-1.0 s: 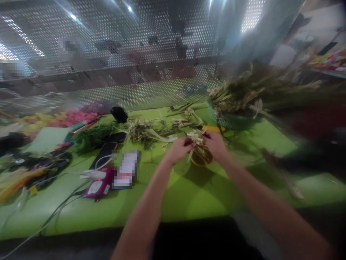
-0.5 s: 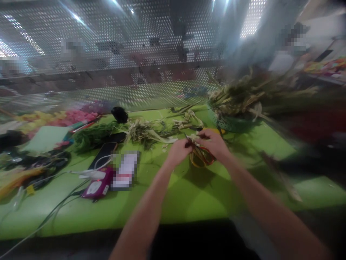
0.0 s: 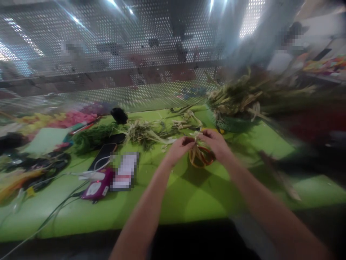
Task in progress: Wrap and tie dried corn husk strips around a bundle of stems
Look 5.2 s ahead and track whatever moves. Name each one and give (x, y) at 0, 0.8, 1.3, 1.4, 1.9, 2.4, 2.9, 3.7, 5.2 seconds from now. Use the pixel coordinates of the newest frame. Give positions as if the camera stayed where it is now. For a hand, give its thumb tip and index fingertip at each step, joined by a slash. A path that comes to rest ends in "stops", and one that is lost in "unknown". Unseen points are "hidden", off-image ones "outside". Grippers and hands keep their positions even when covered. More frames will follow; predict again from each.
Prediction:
left hand: (181, 146)/(181, 144) (182, 144)/(182, 143) (181, 144)/(179, 140) (181, 144)/(179, 140) (180, 144)/(178, 141) (176, 138)/(174, 133) (183, 144)/(184, 134) (182, 142)/(180, 139) (181, 142)/(180, 143)

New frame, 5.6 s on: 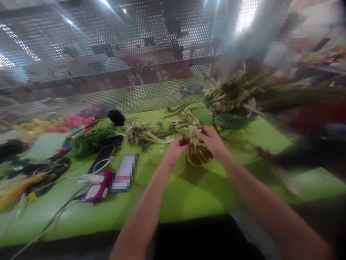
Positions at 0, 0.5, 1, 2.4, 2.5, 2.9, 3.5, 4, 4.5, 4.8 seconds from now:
small bundle of pale dried corn husk strips: (194, 137) (194, 141) (193, 141) (189, 140) (189, 138) (189, 134) (182, 135) stops
left hand: (180, 147)/(176, 143) (176, 145)/(176, 143) (169, 138)/(167, 135) (170, 137)/(168, 141) (168, 136)/(166, 138) (173, 137)/(171, 132) (171, 136)/(166, 139) (171, 133)/(170, 135) (172, 134)/(170, 140) (173, 134)/(170, 140)
right hand: (180, 133)/(180, 134) (176, 139)/(179, 141) (174, 142)/(177, 143) (172, 144)/(173, 143) (173, 143)/(173, 142) (175, 143)/(175, 143) (171, 147)/(175, 149) (176, 141)/(177, 141) (173, 143)/(175, 143) (174, 143)/(176, 143)

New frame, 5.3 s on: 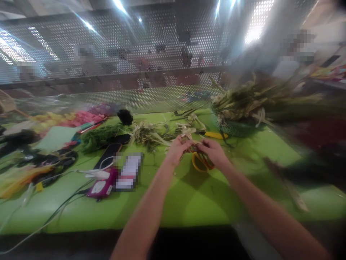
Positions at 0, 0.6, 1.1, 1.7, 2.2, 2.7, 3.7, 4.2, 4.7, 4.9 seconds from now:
small bundle of pale dried corn husk strips: (190, 140) (194, 140) (200, 142) (202, 144) (200, 143) (203, 142) (206, 135) (203, 140) stops
left hand: (179, 142)/(175, 139) (178, 145)/(177, 147) (183, 149)/(183, 150) (185, 148)/(185, 148) (185, 146)/(183, 149) (187, 145)/(185, 150) (189, 159)/(205, 170) unknown
right hand: (180, 147)/(184, 150) (182, 145)/(185, 147) (183, 146)/(184, 144) (186, 142)/(187, 141) (183, 145)/(185, 144) (185, 143)/(186, 144) (187, 141)/(189, 142) (185, 143)/(188, 142) (186, 143)/(188, 142) (182, 146)/(184, 145)

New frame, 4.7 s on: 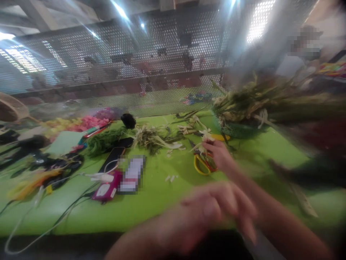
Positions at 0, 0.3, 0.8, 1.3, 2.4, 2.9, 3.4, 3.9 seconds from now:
small bundle of pale dried corn husk strips: (205, 142) (203, 142) (195, 146) (196, 146) hidden hidden (199, 131) (187, 146)
left hand: (199, 221)/(214, 241) (176, 136)/(175, 132) (181, 148)/(180, 144) (179, 145)/(178, 146) unknown
right hand: (188, 145)/(191, 144) (184, 148)/(186, 147) (179, 157)/(184, 155) (180, 153)/(181, 152) unknown

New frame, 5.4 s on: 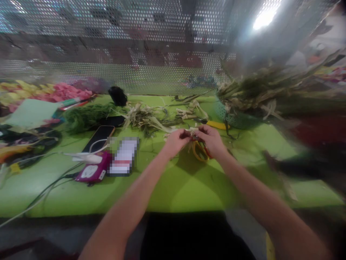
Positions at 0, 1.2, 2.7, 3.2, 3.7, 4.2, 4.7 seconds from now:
small bundle of pale dried corn husk strips: (193, 136) (192, 136) (194, 135) (191, 129) (185, 122) (186, 121) (188, 124)
scissors with yellow and red handles: (200, 149) (200, 149) (200, 149) (200, 145) (229, 138) (216, 137) (212, 140)
left hand: (178, 140)/(177, 137) (175, 134)/(173, 135) (176, 136)/(175, 137) (174, 132)/(174, 131) (168, 126)/(168, 127) (169, 126)/(169, 127) (171, 128)/(171, 129)
right hand: (179, 132)/(181, 132) (179, 132)/(182, 134) (185, 130)/(184, 127) (193, 154)/(189, 145) (207, 144)/(202, 132) (204, 149)/(203, 136) (199, 150)/(199, 138)

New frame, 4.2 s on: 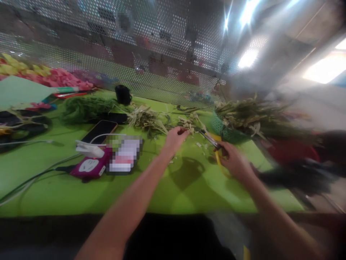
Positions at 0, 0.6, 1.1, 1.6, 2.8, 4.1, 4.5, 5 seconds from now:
small bundle of pale dried corn husk strips: (190, 131) (191, 133) (192, 133) (194, 136) (197, 142) (194, 135) stops
scissors with yellow and red handles: (215, 147) (212, 148) (213, 150) (221, 149) (224, 156) (214, 151) stops
left hand: (175, 132)/(174, 134) (177, 135)/(175, 136) (177, 136)/(176, 136) (178, 138)/(177, 136) (179, 142)/(179, 140) (178, 138)/(178, 136) stops
right hand: (202, 157)/(202, 146) (198, 158)/(198, 147) (198, 158)/(195, 150) (207, 158)/(205, 150) (209, 163)/(204, 154) (204, 159)/(201, 150) (203, 159)/(201, 149) (200, 159)/(199, 149)

